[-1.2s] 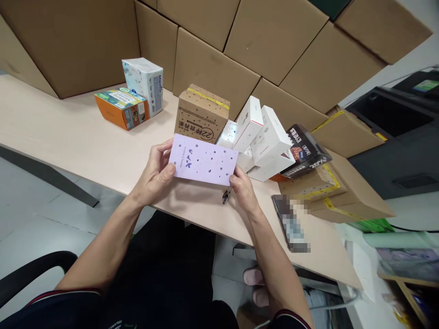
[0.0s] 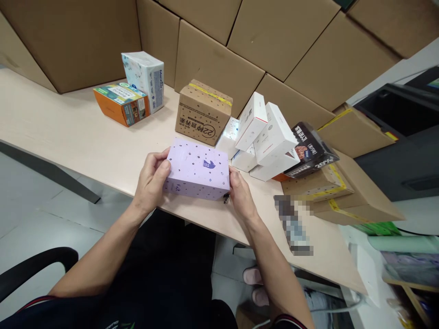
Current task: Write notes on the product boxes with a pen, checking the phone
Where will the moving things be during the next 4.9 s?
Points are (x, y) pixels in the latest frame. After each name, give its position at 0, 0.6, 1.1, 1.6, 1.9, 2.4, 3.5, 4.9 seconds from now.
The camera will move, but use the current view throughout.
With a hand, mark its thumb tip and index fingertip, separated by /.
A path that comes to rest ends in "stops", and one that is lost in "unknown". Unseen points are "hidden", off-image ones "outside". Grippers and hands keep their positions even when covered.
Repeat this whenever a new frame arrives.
purple dotted box: (198, 169) (203, 160) (202, 162) (201, 158) stops
black pen: (226, 200) (226, 200) (226, 200) (230, 193) (228, 188) (276, 162) (245, 144) (234, 182)
left hand: (168, 161)/(170, 154) (182, 179)/(172, 159) (179, 178)/(165, 156) (191, 181)/(193, 162) (209, 186)/(214, 177) (212, 184)/(224, 172) (210, 179)/(219, 169) (210, 179)/(219, 169)
right hand: (227, 172)/(219, 161) (227, 180)/(235, 163) (234, 179)/(237, 173) (238, 185)/(230, 184) (240, 185)/(234, 183) (265, 155)/(258, 157) (229, 142)/(229, 152) (230, 183)/(241, 190)

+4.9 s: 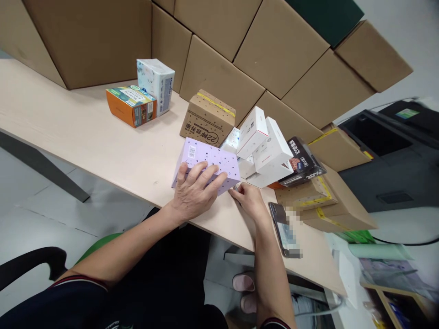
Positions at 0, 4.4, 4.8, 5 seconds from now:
smartphone: (286, 230) (241, 198) (276, 216) (267, 222)
right hand: (230, 188)/(239, 196) (262, 186)/(234, 166) (274, 221)/(278, 208) (264, 225)/(271, 212)

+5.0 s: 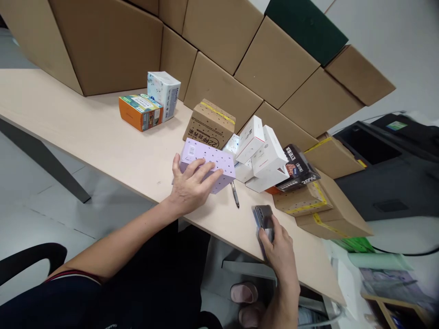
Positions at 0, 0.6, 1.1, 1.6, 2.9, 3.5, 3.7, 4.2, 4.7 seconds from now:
purple dotted box: (208, 163) (203, 141) (199, 139) stops
small orange printed box: (141, 112) (141, 112) (141, 112) (137, 152) (220, 188) stops
left hand: (210, 180)/(223, 172) (195, 149)/(211, 144) (162, 117)/(149, 88) (127, 164)/(125, 135) (211, 209)/(219, 167) (207, 206)/(214, 161) (207, 207)/(214, 161) (213, 211)/(216, 164) (209, 207)/(212, 161)
right hand: (262, 228)/(269, 216) (262, 224)/(266, 212) (256, 225)/(261, 216) (240, 221)/(238, 216) (207, 209)/(235, 186) (233, 198)/(223, 192) (230, 203)/(235, 189) (214, 204)/(242, 190) (235, 200)/(230, 191)

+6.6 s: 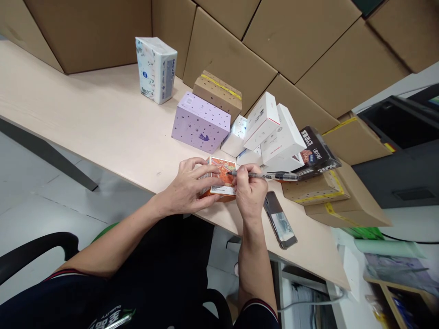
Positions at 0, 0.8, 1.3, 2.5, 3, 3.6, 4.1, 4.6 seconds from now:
black pen: (263, 175) (262, 174) (266, 177) (241, 188) stops
smartphone: (280, 220) (280, 220) (280, 220) (280, 220) (278, 215) (300, 226) (234, 217) (230, 210)
right hand: (242, 166)/(237, 176) (241, 166)/(236, 178) (247, 164)/(241, 175) (258, 185)/(259, 193) (270, 218)/(279, 209) (309, 239)/(284, 208) (254, 197)/(221, 184) (248, 193)/(220, 185)

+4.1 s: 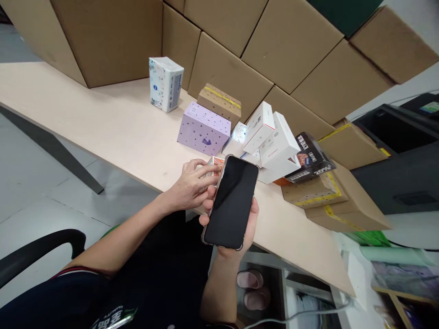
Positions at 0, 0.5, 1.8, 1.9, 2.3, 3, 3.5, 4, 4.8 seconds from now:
smartphone: (231, 202) (228, 196) (243, 200) (255, 205) (296, 228) (281, 217) (287, 220) stops
small orange printed box: (216, 167) (216, 167) (216, 167) (216, 167) (223, 178) (207, 174) (161, 117) (184, 105) (184, 105)
white and blue tissue pack: (166, 84) (166, 84) (166, 84) (166, 84) (166, 84) (166, 84) (166, 84) (166, 71) (146, 131)
left hand: (213, 190)/(222, 183) (214, 191)/(221, 184) (217, 190)/(223, 181) (217, 191)/(223, 181) (219, 193)/(224, 167) (204, 195)/(206, 153) (166, 136)/(168, 93) (186, 98)/(182, 81) (147, 132)/(137, 101)
right hand: (252, 193)/(222, 181) (247, 190)/(221, 182) (261, 194)/(237, 181) (275, 200)/(251, 185) (307, 222)/(300, 216) (275, 217)/(286, 212) (258, 205)/(264, 198) (260, 207)/(260, 201) (258, 201)/(256, 198)

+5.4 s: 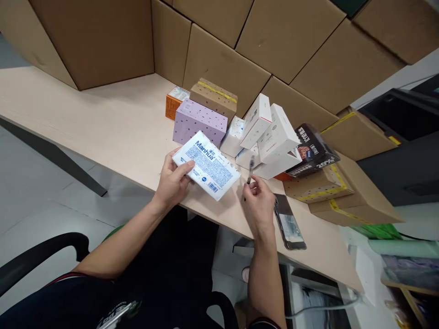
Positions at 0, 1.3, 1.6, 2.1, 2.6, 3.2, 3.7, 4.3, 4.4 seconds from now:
black pen: (250, 177) (306, 185) (271, 164) (260, 167) (257, 167) (258, 167) (277, 185) (253, 199) (253, 198)
white and blue tissue pack: (206, 165) (218, 171) stops
left hand: (194, 161)/(186, 151) (213, 186)/(214, 176) (217, 189)/(219, 172) (215, 187)/(219, 176) (215, 187)/(219, 175) (214, 187)/(219, 175) (211, 189)/(217, 173) stops
right hand: (245, 184)/(247, 176) (311, 175)/(286, 173) (247, 156)/(248, 156) (238, 160)/(234, 168) (235, 161)/(231, 169) (234, 161)/(231, 170) (273, 175)/(269, 181) (254, 186)/(256, 188) (266, 190)/(272, 191)

